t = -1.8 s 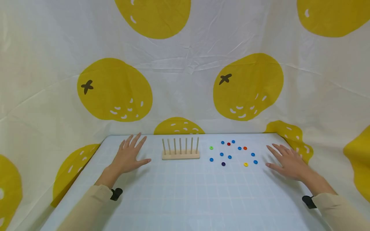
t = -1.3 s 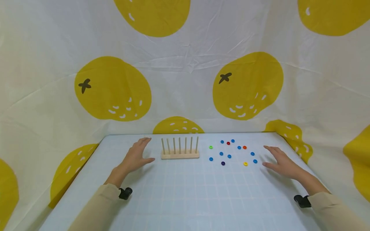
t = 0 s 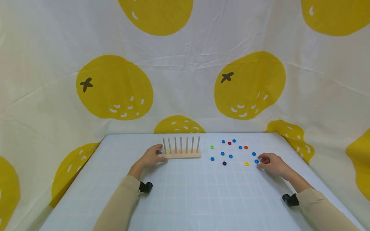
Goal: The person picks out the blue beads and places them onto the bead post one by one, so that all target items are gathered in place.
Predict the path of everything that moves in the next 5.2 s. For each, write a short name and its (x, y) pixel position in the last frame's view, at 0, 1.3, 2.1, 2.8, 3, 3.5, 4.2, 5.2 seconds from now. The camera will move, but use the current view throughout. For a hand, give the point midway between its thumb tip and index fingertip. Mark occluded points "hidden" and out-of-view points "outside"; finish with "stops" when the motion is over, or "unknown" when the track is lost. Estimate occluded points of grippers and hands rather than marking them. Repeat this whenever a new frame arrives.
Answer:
blue bead: (257, 162) (256, 160) (234, 151) (220, 147) (215, 146) (201, 146) (186, 146) (167, 138)
right hand: (259, 164) (257, 163) (235, 154) (220, 149) (215, 148) (200, 149) (185, 149) (165, 141)

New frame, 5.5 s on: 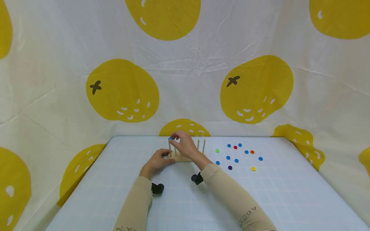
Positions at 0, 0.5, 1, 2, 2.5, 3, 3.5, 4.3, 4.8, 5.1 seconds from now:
blue bead: (171, 139) (169, 140) (169, 142) (171, 156) stops
right hand: (168, 140) (168, 141) (168, 143) (170, 142) (174, 141) (187, 143) (209, 145) (240, 150) (256, 153) (261, 155)

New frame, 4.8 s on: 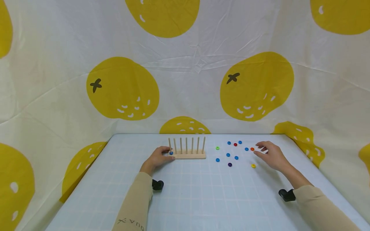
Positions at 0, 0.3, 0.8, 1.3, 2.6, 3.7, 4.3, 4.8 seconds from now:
blue bead: (260, 156) (260, 156) (260, 156) (260, 155) (256, 152) (240, 150) (228, 148) (219, 147)
right hand: (256, 150) (261, 152) (263, 155) (262, 157) (258, 156) (240, 152) (229, 151) (219, 150)

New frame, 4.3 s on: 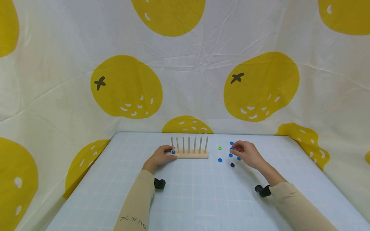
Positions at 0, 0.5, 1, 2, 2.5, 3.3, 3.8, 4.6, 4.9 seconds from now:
blue bead: (231, 149) (223, 147) (214, 145) (197, 143) (189, 142) (175, 136) (172, 136) stops
right hand: (232, 151) (222, 150) (214, 148) (195, 145) (187, 144) (173, 137) (170, 138) (170, 140) (170, 141)

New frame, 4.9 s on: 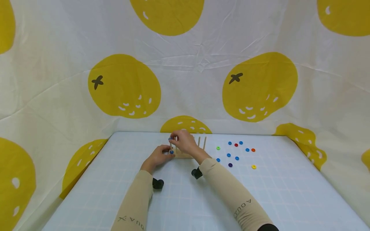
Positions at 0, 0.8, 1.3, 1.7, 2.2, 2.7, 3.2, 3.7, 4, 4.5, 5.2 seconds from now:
blue bead: (170, 139) (172, 151) stops
right hand: (168, 141) (179, 137) (196, 140) (211, 143) (229, 144) (245, 148) (249, 152) (248, 152) (248, 154) (247, 155) (243, 151)

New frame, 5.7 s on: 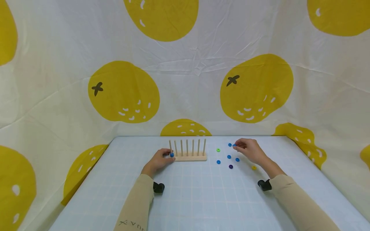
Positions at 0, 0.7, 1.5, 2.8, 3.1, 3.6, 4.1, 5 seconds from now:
blue bead: (234, 146) (220, 144) (207, 143) (189, 142) (185, 142) (180, 141) (176, 141) (170, 139)
right hand: (234, 148) (219, 147) (205, 145) (188, 145) (184, 144) (178, 144) (174, 143) (168, 141)

